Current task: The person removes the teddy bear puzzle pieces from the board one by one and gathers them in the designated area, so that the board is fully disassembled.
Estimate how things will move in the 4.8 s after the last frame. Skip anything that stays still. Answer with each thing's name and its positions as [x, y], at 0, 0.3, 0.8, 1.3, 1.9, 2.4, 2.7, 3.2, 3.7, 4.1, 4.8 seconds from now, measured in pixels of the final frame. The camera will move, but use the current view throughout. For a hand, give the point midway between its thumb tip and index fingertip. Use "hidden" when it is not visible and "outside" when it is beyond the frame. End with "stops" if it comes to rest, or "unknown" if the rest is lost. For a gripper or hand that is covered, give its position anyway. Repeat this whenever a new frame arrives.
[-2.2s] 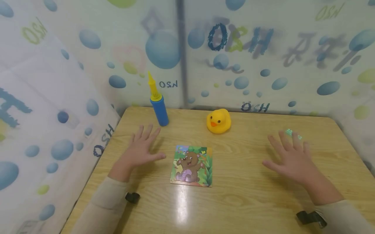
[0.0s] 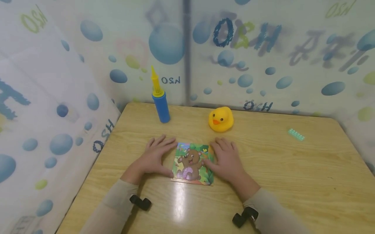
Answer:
right hand: [203, 152] [197, 151] [184, 154] [183, 154] [181, 153] [181, 153] [181, 153] [181, 154] [181, 150] [180, 151] [184, 150]

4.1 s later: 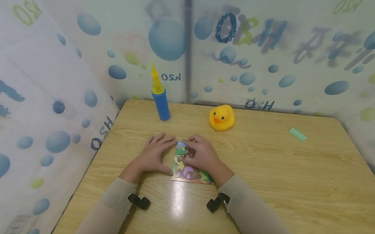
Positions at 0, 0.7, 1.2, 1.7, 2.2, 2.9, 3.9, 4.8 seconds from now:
blue and green corner puzzle piece: [182, 149] [182, 148] [186, 147] [199, 147] [216, 147] [227, 148] stops
right hand: [179, 150] [184, 148] [187, 148] [198, 148] [217, 148] [229, 148] [228, 147] [225, 149]

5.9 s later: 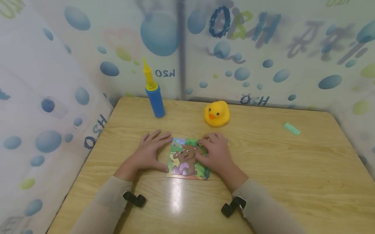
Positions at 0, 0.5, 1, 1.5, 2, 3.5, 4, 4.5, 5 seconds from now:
bear head puzzle piece: [191, 144] [191, 144] [191, 144] [191, 144] [191, 144] [190, 149] [192, 151] [203, 149] [222, 148]
right hand: [194, 147] [189, 148] [188, 148] [187, 150] [186, 151] [186, 151] [191, 152] [203, 152] [222, 152]

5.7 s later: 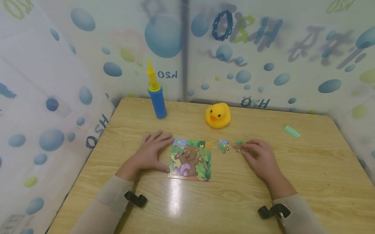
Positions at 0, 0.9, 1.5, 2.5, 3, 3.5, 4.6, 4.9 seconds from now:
right hand: [240, 150] [239, 149] [224, 151] [201, 149] stops

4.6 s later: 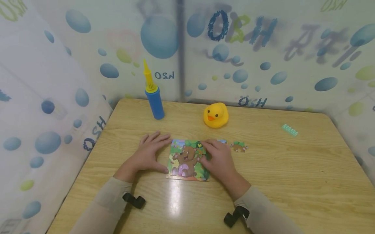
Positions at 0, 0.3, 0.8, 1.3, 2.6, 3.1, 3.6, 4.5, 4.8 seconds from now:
green and orange corner puzzle piece: [202, 149] [202, 149] [212, 149] [229, 151] [259, 150] stops
right hand: [198, 149] [200, 149] [211, 149] [228, 151] [259, 150] [261, 150] [261, 150] [249, 146] [236, 145]

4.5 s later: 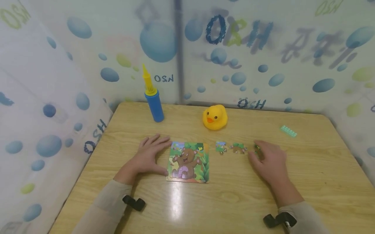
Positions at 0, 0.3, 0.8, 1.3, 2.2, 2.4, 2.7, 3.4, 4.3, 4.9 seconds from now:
right hand: [248, 147] [235, 146] [204, 151] [182, 157] [176, 162] [175, 162] [175, 167] [175, 170] [175, 168] [174, 166]

